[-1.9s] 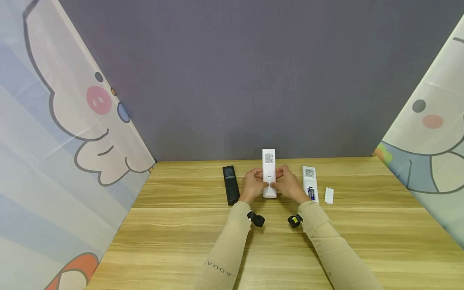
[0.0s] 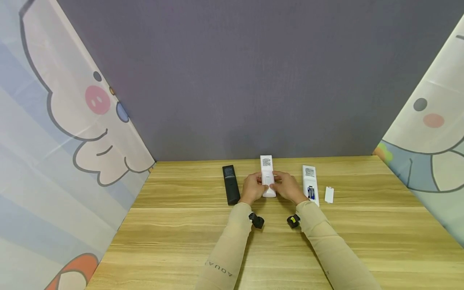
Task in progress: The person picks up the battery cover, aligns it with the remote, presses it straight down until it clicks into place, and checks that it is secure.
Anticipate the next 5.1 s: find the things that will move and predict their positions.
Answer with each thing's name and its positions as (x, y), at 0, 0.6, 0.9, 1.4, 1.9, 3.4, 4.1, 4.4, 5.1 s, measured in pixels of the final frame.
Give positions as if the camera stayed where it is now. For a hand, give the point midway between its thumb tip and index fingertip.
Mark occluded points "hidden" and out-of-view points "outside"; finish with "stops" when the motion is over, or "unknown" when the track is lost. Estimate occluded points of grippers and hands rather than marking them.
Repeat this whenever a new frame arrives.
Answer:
left hand: (267, 183) (267, 183) (267, 183) (267, 183) (268, 183) (283, 175) (302, 183) (306, 186) (314, 188)
right hand: (273, 180) (273, 182) (273, 182) (272, 182) (273, 182) (311, 163) (333, 186) (338, 196) (336, 201)

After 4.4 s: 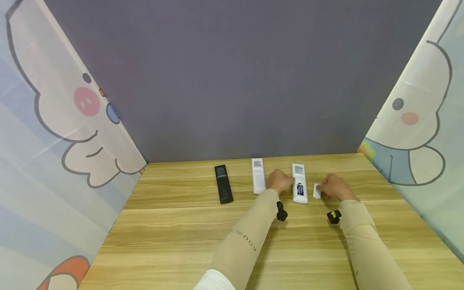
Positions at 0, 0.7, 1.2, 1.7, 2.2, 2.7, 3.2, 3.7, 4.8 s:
white battery cover: (317, 191) (317, 190) (317, 190) (316, 188) (312, 182) (311, 179) (311, 177) (307, 178) (302, 183)
left hand: (295, 183) (303, 185) (303, 184) (300, 183) (300, 181) (299, 176) stops
right hand: (325, 192) (324, 196) (323, 196) (321, 192) (317, 183) (315, 177) (316, 176) (314, 178) (310, 182)

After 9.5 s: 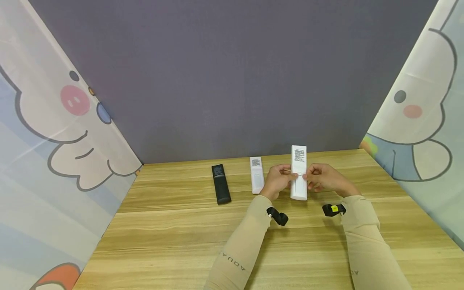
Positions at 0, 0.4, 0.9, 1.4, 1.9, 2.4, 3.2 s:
left hand: (300, 173) (300, 173) (299, 173) (299, 173) (298, 173) (295, 178) (295, 186)

